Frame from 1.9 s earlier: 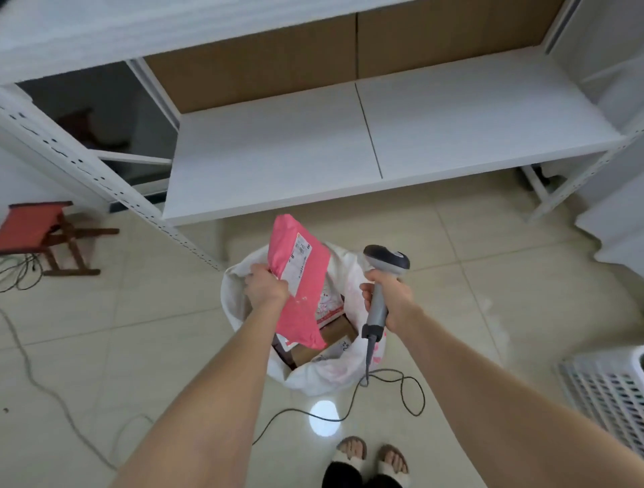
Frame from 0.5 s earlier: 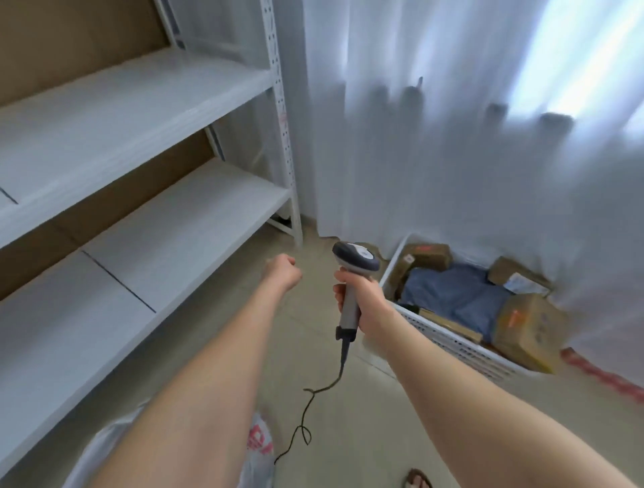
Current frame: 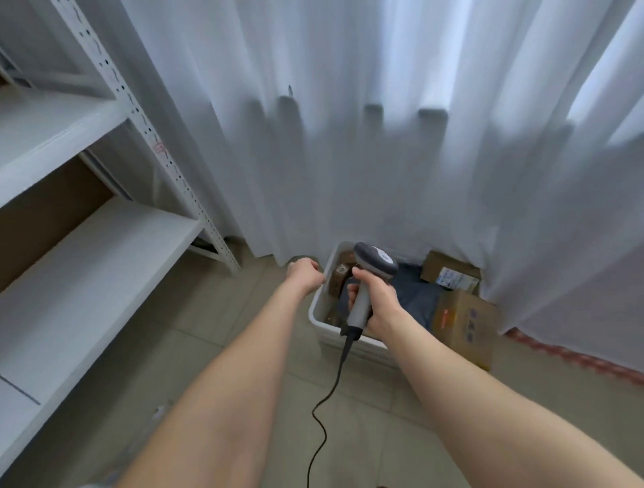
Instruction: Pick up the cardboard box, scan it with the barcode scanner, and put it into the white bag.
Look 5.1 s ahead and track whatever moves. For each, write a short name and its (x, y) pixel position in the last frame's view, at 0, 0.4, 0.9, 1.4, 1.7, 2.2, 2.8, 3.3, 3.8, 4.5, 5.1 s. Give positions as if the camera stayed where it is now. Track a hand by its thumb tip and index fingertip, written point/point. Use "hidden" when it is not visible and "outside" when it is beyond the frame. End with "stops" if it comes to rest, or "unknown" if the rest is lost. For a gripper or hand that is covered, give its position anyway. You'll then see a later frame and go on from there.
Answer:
gray corded barcode scanner: (366, 287) (439, 259) (493, 303) (494, 309) (471, 267) (413, 213) (382, 169) (378, 142) (394, 197) (387, 273) (373, 264)
cardboard box with yellow tape: (465, 327) (465, 327) (465, 327) (464, 326) (439, 277) (370, 214) (334, 179) (333, 154) (363, 225) (363, 278) (350, 294)
left hand: (322, 277)/(315, 267) (402, 246)/(396, 240) (454, 288)/(441, 282) (466, 290)/(444, 297) (419, 245)/(406, 261) (336, 185)/(341, 215) (306, 175)/(304, 180) (330, 122)/(318, 165) (364, 191)/(345, 196) (376, 294)/(349, 273) (341, 296)/(336, 280)
right hand: (348, 273)/(350, 277) (425, 246)/(426, 254) (480, 299)/(485, 302) (481, 305)/(486, 308) (462, 250)/(463, 263) (397, 213)/(401, 215) (361, 159)/(362, 168) (359, 148)/(365, 139) (376, 197)/(382, 196) (377, 273)/(378, 275) (362, 268)/(366, 266)

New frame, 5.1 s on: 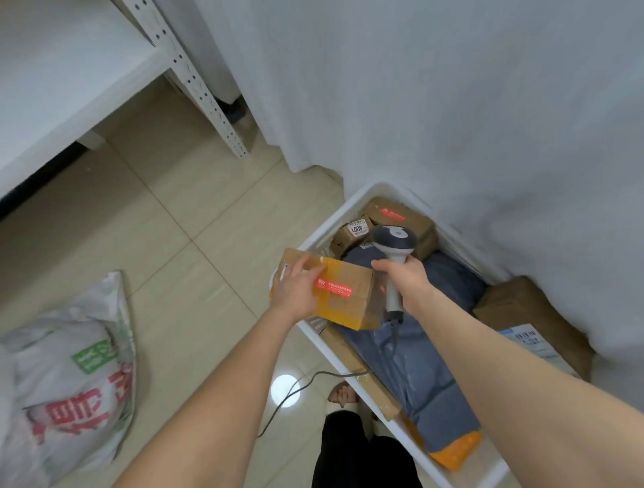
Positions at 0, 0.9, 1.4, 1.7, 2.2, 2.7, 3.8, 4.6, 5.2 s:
gray corded barcode scanner: (394, 268) (423, 291) (398, 297) (415, 288) (409, 272) (406, 277) hidden hidden hidden
cardboard box with yellow tape: (332, 290) (366, 265) (365, 258) (370, 260) (365, 280) (357, 286) outside outside outside
left hand: (311, 293)/(321, 258) (364, 296)/(339, 282) (353, 254)/(317, 227) (356, 226)/(341, 208) (337, 244)/(346, 289) (322, 254)/(336, 289) outside/(23, 48) outside outside
right hand: (370, 264)/(380, 264) (398, 287)/(415, 285) (375, 289)/(400, 293) (396, 282)/(411, 281) (401, 280)/(414, 270) (399, 284)/(409, 276) unknown

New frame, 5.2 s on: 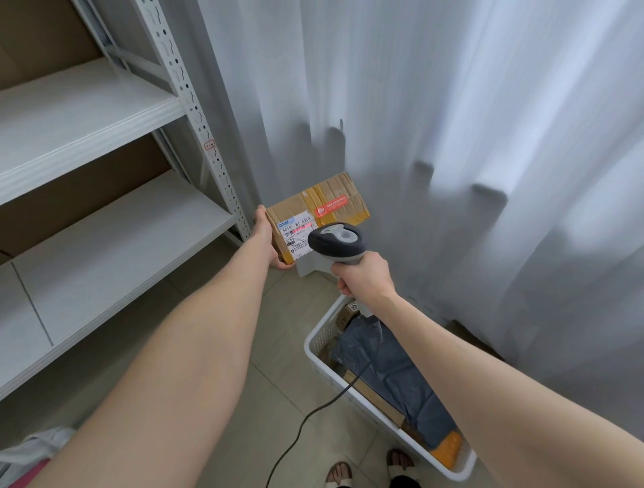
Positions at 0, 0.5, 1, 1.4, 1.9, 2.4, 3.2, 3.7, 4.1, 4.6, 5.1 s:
gray corded barcode scanner: (347, 259) (354, 255) (343, 254) (337, 262) (311, 308) (115, 425) outside outside (48, 474) (46, 462) (76, 467)
cardboard box with yellow tape: (316, 215) (321, 209) (316, 203) (310, 209) (267, 281) outside outside outside outside outside outside
white woven bag: (30, 455) (30, 455) (30, 455) (30, 455) (30, 455) (30, 455) (30, 455) (30, 455) (30, 455) outside outside
left hand: (263, 206)/(289, 231) (270, 199)/(295, 225) (264, 194)/(291, 222) (258, 198)/(286, 226) (214, 244)/(241, 274) outside/(12, 454) outside outside outside outside (67, 481)/(80, 469)
right hand: (339, 269)/(338, 279) (342, 265)/(342, 273) (334, 267)/(335, 275) (328, 273)/(328, 283) (292, 311)/(294, 316) (63, 440)/(100, 408) outside outside/(68, 487) (31, 475)/(35, 471) (25, 465)/(34, 459) (59, 468)/(65, 468)

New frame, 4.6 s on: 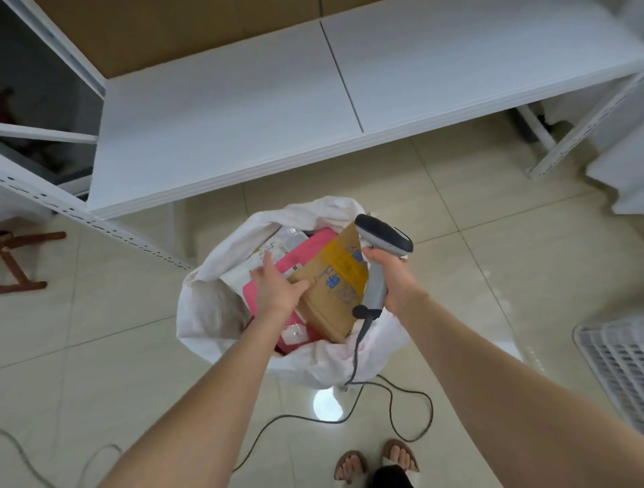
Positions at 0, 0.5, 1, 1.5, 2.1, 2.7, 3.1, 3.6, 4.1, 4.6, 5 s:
gray corded barcode scanner: (378, 263) (394, 288) (381, 278) (364, 284) (368, 279) (427, 214) (392, 239) (373, 217) (333, 268) (345, 243) (366, 258)
cardboard box with yellow tape: (334, 282) (367, 310) (353, 292) (322, 223) stops
white woven bag: (292, 297) (316, 300) (308, 295) (320, 296) (324, 292) (308, 249) (306, 254) (296, 240) (278, 254) (257, 248) (291, 261)
left hand: (317, 280)/(276, 258) (365, 294)/(365, 287) (347, 302)/(346, 275) (227, 319)/(193, 303) (263, 249)/(272, 261) (201, 146)/(210, 168) (201, 170)/(205, 184) (180, 148)/(192, 152) (201, 217)/(199, 207) (218, 255)/(221, 217) (239, 316)/(254, 295)
right hand: (361, 251)/(362, 251) (377, 277)/(379, 280) (371, 268)/(366, 271) (349, 277)/(355, 280) (349, 273)/(355, 271) (408, 193)/(417, 196) (373, 220)/(388, 221) (356, 195)/(374, 194) (302, 250)/(312, 242) (329, 242)/(332, 240) (349, 264)/(367, 264)

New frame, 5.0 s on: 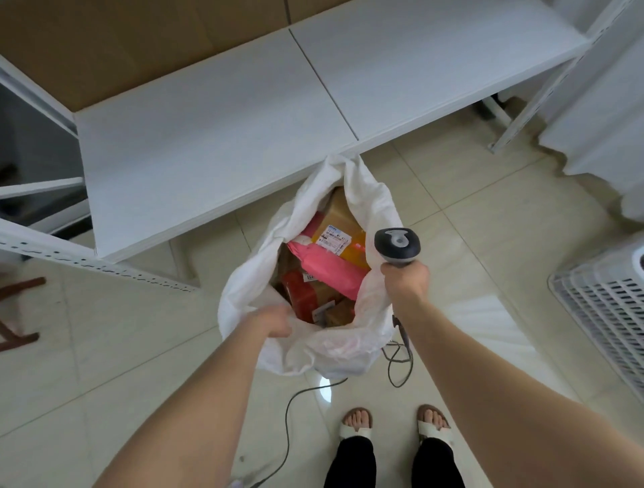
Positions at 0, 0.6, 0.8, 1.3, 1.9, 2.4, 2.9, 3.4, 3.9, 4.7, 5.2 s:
gray corded barcode scanner: (397, 262) (391, 264) (388, 272) (432, 271) outside outside outside outside outside outside outside
white woven bag: (317, 272) (319, 267) (322, 269) outside stops
left hand: (289, 332)/(292, 309) (280, 243)/(244, 225) (289, 253)/(257, 234) (337, 231)/(318, 218) outside outside outside outside outside outside outside
right hand: (385, 269)/(398, 266) (377, 263)/(389, 265) (376, 274)/(381, 272) (409, 275)/(413, 275) outside outside outside outside outside outside unknown

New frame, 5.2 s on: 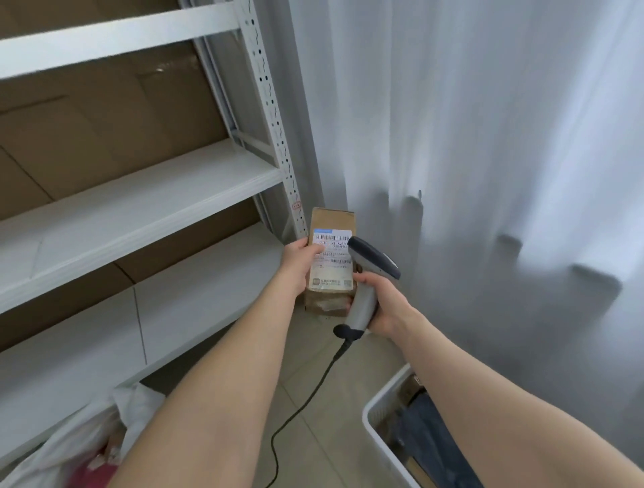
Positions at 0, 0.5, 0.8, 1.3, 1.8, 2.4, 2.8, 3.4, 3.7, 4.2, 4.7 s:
gray corded barcode scanner: (367, 285) (384, 258) (398, 263) (399, 267) (399, 266) (232, 337) (37, 450) (24, 468) (46, 474) outside (38, 447)
cardboard box with large white label: (330, 261) (336, 242) (322, 238) (315, 241) (310, 243) (168, 351) outside outside outside outside hidden
left hand: (323, 249)/(324, 240) (342, 255)/(329, 249) (332, 260)/(311, 238) (325, 261)/(305, 243) (321, 265)/(298, 247) (167, 369)/(151, 370) outside outside outside outside (24, 438)/(38, 435)
right hand: (348, 279)/(345, 280) (362, 253)/(360, 252) (376, 258)/(377, 259) (377, 265)/(376, 266) (375, 265)/(373, 266) (200, 343)/(213, 338) (3, 469)/(13, 464) outside/(14, 474) (15, 480)/(41, 476) outside (24, 444)/(28, 443)

